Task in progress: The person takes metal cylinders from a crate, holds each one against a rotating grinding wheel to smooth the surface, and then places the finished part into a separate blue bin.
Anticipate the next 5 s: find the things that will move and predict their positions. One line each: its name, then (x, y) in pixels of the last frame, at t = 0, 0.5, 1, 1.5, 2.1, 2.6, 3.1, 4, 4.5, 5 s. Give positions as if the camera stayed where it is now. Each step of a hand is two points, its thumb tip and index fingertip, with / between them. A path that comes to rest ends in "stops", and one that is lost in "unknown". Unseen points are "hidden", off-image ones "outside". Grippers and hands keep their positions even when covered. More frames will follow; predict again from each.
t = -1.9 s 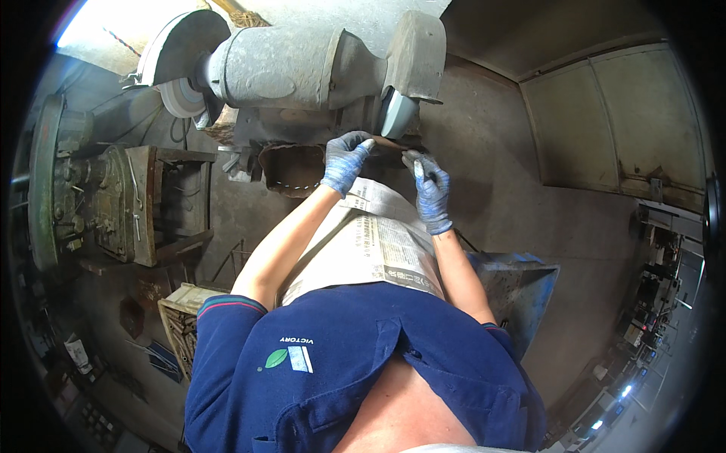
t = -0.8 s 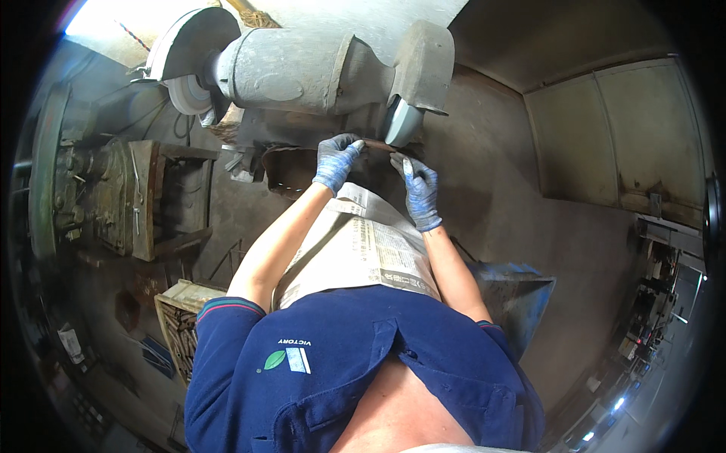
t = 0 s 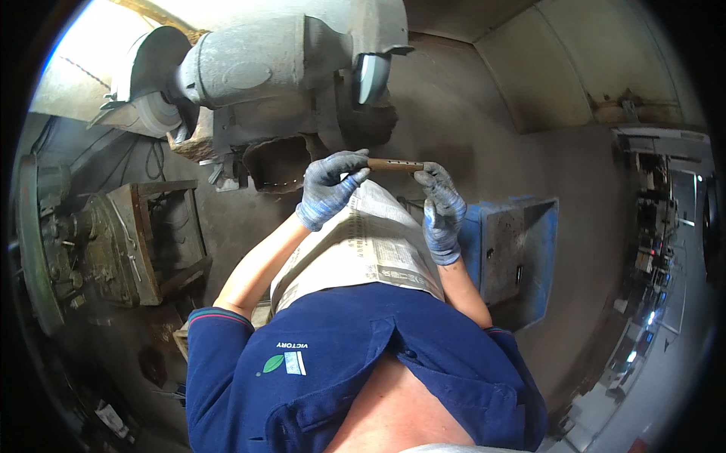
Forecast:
perforated metal cylinder: (394, 165) (522, 264) hidden hidden hidden hidden hidden hidden hidden hidden
perforated metal cylinder: hidden hidden hidden hidden hidden (211, 316) (316, 191) (374, 136) (376, 116) (365, 114)
left hand: (367, 174)/(368, 163) (266, 201)/(267, 196) (202, 291)/(200, 288) (206, 345)/(205, 347) (215, 334)/(211, 337) (200, 326)/(201, 324) (289, 185)/(294, 188) (348, 144)/(349, 136) (358, 124)/(358, 119) (347, 119)/(347, 115)
right hand: (421, 197)/(420, 176) (517, 272)/(515, 270) (508, 187)/(504, 176) (442, 166)/(435, 157) (446, 175)/(441, 163) (411, 188)/(399, 181) (337, 228)/(339, 195) (399, 155)/(396, 142) (397, 134)/(396, 122) (386, 130)/(384, 118)

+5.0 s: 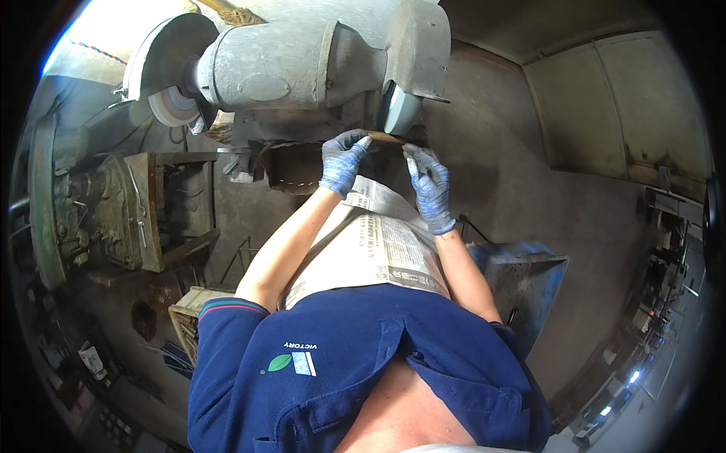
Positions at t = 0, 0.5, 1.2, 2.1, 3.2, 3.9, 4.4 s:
perforated metal cylinder: (388, 138) (391, 138) (368, 137) (386, 164) (383, 137) (399, 139) (372, 132)
left hand: (369, 140)/(370, 135) (371, 139)/(372, 136) (348, 139)/(349, 134) (362, 163)/(365, 159) (364, 135)/(367, 133) (377, 132)/(379, 134) (352, 129)/(355, 130)
right hand: (406, 160)/(407, 147) (409, 156)/(409, 149) (391, 157)/(386, 144) (410, 195)/(410, 175) (408, 153)/(402, 146) (426, 146)/(415, 143) (404, 146)/(392, 144)

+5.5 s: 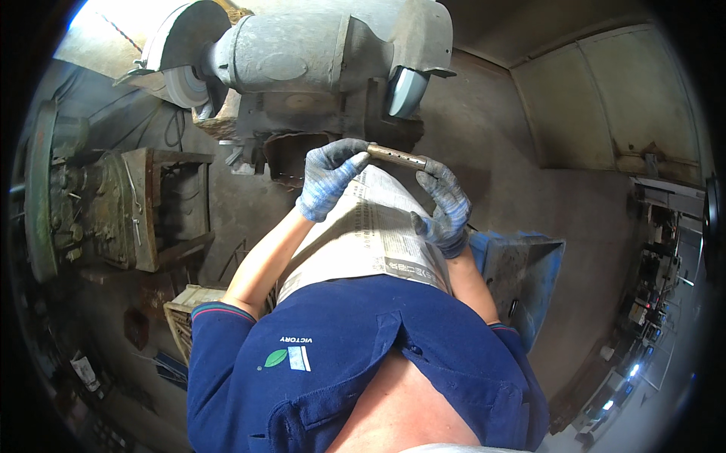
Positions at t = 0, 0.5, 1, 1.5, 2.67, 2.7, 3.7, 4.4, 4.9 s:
perforated metal cylinder: (396, 157) (447, 209) (518, 291) hidden hidden hidden hidden hidden hidden
perforated metal cylinder: hidden hidden hidden (184, 335) (294, 251) (300, 247) (364, 196) (382, 160) (400, 135)
left hand: (365, 158)/(368, 148) (416, 199)/(421, 193) (279, 187)/(287, 191) (185, 337)/(186, 335) (290, 230)/(296, 208) (305, 226)/(312, 199) (365, 160)/(370, 147) (362, 159)/(364, 152) (379, 134)/(382, 133)
right hand: (408, 212)/(419, 174) (442, 255)/(466, 227) (517, 287)/(521, 289) (489, 178)/(487, 169) (330, 264)/(314, 247) (331, 263)/(316, 247) (392, 207)/(384, 201) (419, 173)/(406, 167) (422, 154)/(417, 145)

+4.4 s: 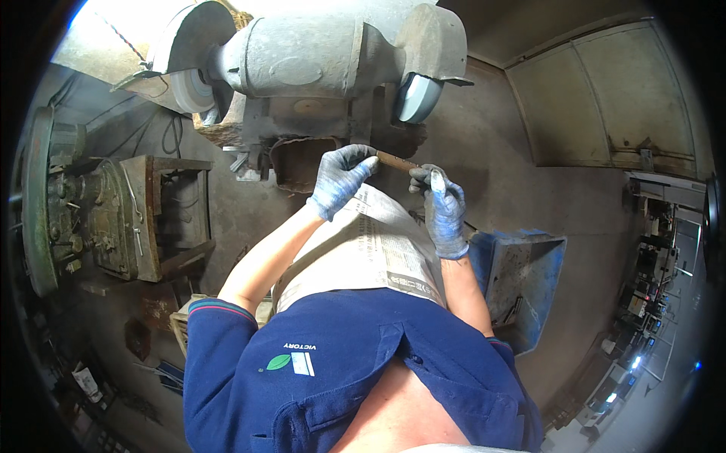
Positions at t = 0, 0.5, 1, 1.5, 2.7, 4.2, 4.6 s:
perforated metal cylinder: (396, 162) (410, 137) (411, 131) (385, 127) (391, 134) (410, 134) (411, 130)
left hand: (376, 161)/(377, 155) (389, 136)/(391, 135) (393, 130)/(394, 129) (365, 127)/(366, 126) (367, 135)/(369, 133) (390, 134)/(391, 132) (392, 127)/(395, 128)
right hand: (434, 174)/(420, 169) (432, 156)/(427, 147) (435, 145)/(429, 140) (412, 140)/(405, 135) (420, 154)/(411, 143) (435, 154)/(427, 145) (436, 144)/(427, 138)

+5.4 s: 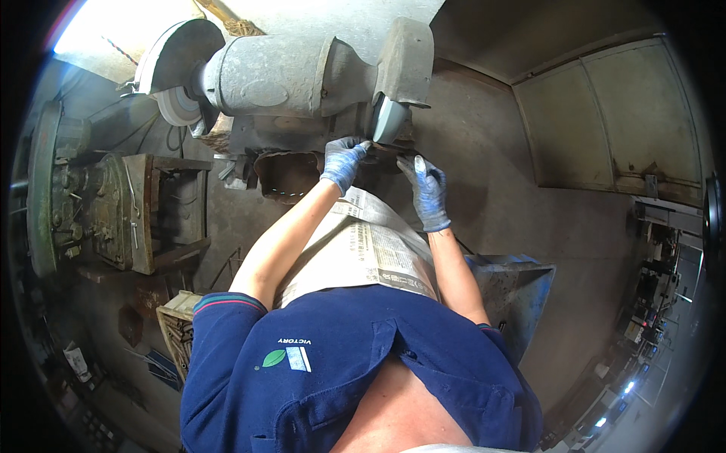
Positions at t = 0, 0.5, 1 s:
perforated metal cylinder: (390, 148) (360, 142) (380, 191)
left hand: (371, 142)/(373, 144) (342, 140)/(345, 142) (351, 192)/(354, 179)
right hand: (419, 161)/(406, 159) (394, 156)/(380, 151) (391, 240)/(399, 210)

